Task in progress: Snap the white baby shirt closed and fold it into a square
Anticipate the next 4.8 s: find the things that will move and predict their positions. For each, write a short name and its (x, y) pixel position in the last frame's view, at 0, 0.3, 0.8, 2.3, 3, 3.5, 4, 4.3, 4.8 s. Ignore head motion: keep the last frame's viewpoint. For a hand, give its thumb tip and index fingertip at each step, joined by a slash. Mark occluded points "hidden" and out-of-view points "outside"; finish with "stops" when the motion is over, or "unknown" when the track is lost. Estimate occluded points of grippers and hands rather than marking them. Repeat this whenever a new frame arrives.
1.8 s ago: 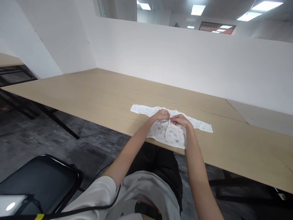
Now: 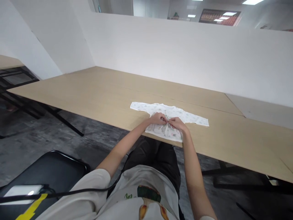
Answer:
white patterned baby shirt: (166, 122) (166, 122) (166, 121) (167, 114) (168, 120) (166, 121) (165, 120) (167, 120) (168, 124)
left hand: (165, 123)/(167, 123) (165, 122)/(167, 122) (165, 122)/(167, 122) (148, 92)/(145, 91) (129, 109)/(130, 107) (132, 111)/(131, 107) (153, 105)/(153, 99) (169, 126)/(173, 119) (150, 127)/(153, 128)
right hand: (167, 122)/(171, 126) (167, 122)/(171, 126) (167, 123)/(167, 124) (205, 111)/(204, 111) (214, 134)/(211, 133) (197, 118)/(199, 120) (162, 128)/(164, 125) (181, 136)/(179, 132) (187, 139)/(183, 137)

